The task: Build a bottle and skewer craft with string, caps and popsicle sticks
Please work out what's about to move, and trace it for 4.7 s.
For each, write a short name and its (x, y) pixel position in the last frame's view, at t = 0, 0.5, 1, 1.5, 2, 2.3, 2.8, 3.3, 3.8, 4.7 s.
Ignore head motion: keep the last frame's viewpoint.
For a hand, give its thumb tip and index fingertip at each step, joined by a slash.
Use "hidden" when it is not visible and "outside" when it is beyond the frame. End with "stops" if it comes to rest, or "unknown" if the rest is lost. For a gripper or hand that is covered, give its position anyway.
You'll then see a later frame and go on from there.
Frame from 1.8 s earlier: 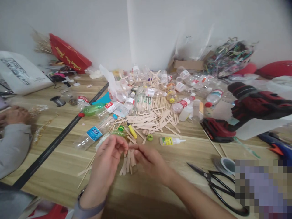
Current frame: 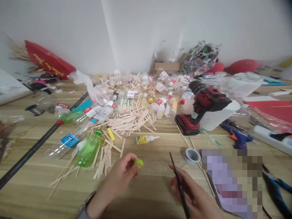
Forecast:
lime green bottle cap: (139, 164) (130, 169) (101, 160) (97, 151) (111, 158) (116, 161) (119, 165) (122, 163) (123, 162) (121, 166)
black scissors: (180, 186) (164, 174) (125, 174) (117, 164) (124, 180) (127, 184) (130, 187) (130, 187) (129, 184) (135, 170)
left hand: (140, 162)/(137, 167) (134, 164)/(131, 171) (106, 160)/(104, 167) (97, 148)/(106, 147) (112, 154)/(120, 154) (117, 158)/(124, 157) (120, 159)/(127, 159) (123, 161)/(129, 161) (123, 163)/(128, 160) (122, 169)/(128, 162)
right hand: (175, 184)/(168, 167) (164, 173)/(155, 157) (132, 171)/(133, 157) (131, 160)/(126, 145) (132, 171)/(129, 166) (136, 173)/(134, 164) (137, 176)/(134, 165) (139, 171)/(134, 165) (140, 168)/(133, 165) (133, 172)/(131, 179)

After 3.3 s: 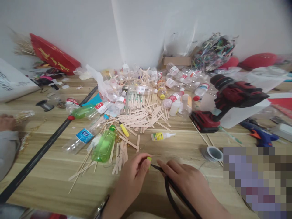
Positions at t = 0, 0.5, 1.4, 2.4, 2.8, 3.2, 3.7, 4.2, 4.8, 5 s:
lime green bottle cap: (149, 161) (149, 160) (150, 164) (142, 155) (144, 159) (147, 160) (148, 162) (146, 162) (148, 167) (153, 170)
black scissors: (173, 187) (173, 185) (180, 172) (171, 179) (169, 182) (178, 184) (181, 180) (175, 183) (168, 167) (160, 163)
left hand: (149, 159)/(152, 158) (149, 160)/(151, 157) (150, 167)/(153, 159) (142, 148)/(145, 153) (144, 149)/(146, 159) (148, 164)/(151, 157) (144, 167)/(153, 162) (146, 164)/(148, 157) (143, 158)/(151, 169) (148, 161)/(158, 173)
right hand: (166, 169)/(157, 163) (167, 166)/(156, 162) (160, 170)/(157, 176) (169, 161)/(157, 154) (172, 163)/(156, 155) (161, 168)/(151, 161) (159, 172)/(147, 163) (157, 170)/(149, 163) (170, 157)/(161, 145) (165, 158)/(159, 148)

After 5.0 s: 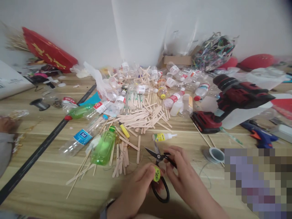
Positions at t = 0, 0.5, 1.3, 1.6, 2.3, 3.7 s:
lime green bottle cap: (156, 175) (155, 177) (145, 160) (145, 162) hidden (149, 166)
black scissors: (163, 167) (164, 168) (170, 182) (170, 182) (174, 184) (178, 183)
left hand: (152, 165)/(162, 177) (152, 173)/(163, 176) (142, 155)/(146, 155) (142, 155)/(147, 159) unknown
right hand: (169, 161)/(162, 151) (163, 172)/(162, 151) (171, 185)/(162, 167) (173, 187)/(163, 168) (168, 186)/(164, 171) (172, 183)/(168, 170)

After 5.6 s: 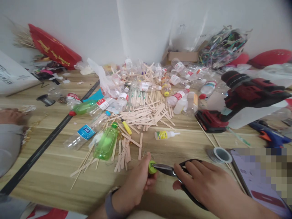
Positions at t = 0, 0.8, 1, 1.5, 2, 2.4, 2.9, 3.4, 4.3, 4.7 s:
lime green bottle cap: (152, 167) (155, 172) (155, 173) (155, 174) (155, 166) (156, 165) (156, 165) stops
black scissors: (182, 176) (185, 180) (185, 181) (185, 182) (188, 185) (186, 184) (187, 181) (187, 187) stops
left hand: (150, 150)/(154, 173) (152, 155)/(157, 179) (153, 157)/(156, 183) (155, 155)/(155, 184) (151, 151)/(154, 174) (152, 153)/(158, 167) (153, 153)/(158, 164) (154, 154)/(159, 164) (157, 158)/(157, 155) (159, 159)/(159, 158)
right hand: (179, 179)/(176, 170) (177, 189)/(178, 173) (180, 187)/(179, 174) (180, 186)/(179, 176) (177, 195)/(178, 176) (176, 188)/(178, 175) (176, 187)/(176, 170) (175, 198)/(180, 182) (172, 195)/(176, 179) (176, 193)/(178, 177)

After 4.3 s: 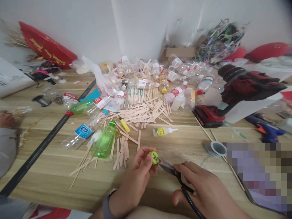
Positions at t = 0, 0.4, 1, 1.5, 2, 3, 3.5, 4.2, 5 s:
lime green bottle cap: (154, 158) (155, 160) (156, 162) (157, 160) (158, 161) (158, 161) (158, 162) (156, 164) (151, 157)
black scissors: (184, 182) (184, 180) (184, 183) (188, 183) (186, 180) (187, 180) (187, 177) (183, 179) (184, 188)
left hand: (153, 154)/(154, 151) (155, 155)/(156, 154) (158, 159)/(159, 156) (160, 162)/(155, 155) (161, 163)/(157, 155) (159, 159)/(159, 155) (155, 155)/(161, 156) (156, 153)/(159, 162) (150, 149)/(150, 155)
right hand: (170, 189)/(173, 174) (174, 187)/(175, 172) (175, 188)/(176, 178) (174, 188)/(176, 171) (175, 186)/(176, 170) (178, 184)/(178, 171) (180, 181)/(179, 167) (179, 182)/(176, 172) (171, 190)/(175, 185)

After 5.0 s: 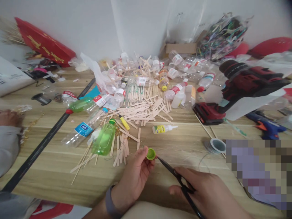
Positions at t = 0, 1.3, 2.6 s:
lime green bottle cap: (151, 154) (155, 159) (151, 158)
black scissors: (183, 184) (184, 163) (186, 158)
left hand: (150, 146)/(149, 152) (155, 162)/(162, 160) (127, 132)/(129, 134)
right hand: (170, 186)/(175, 181) (181, 164)/(174, 151) (185, 155)/(177, 149)

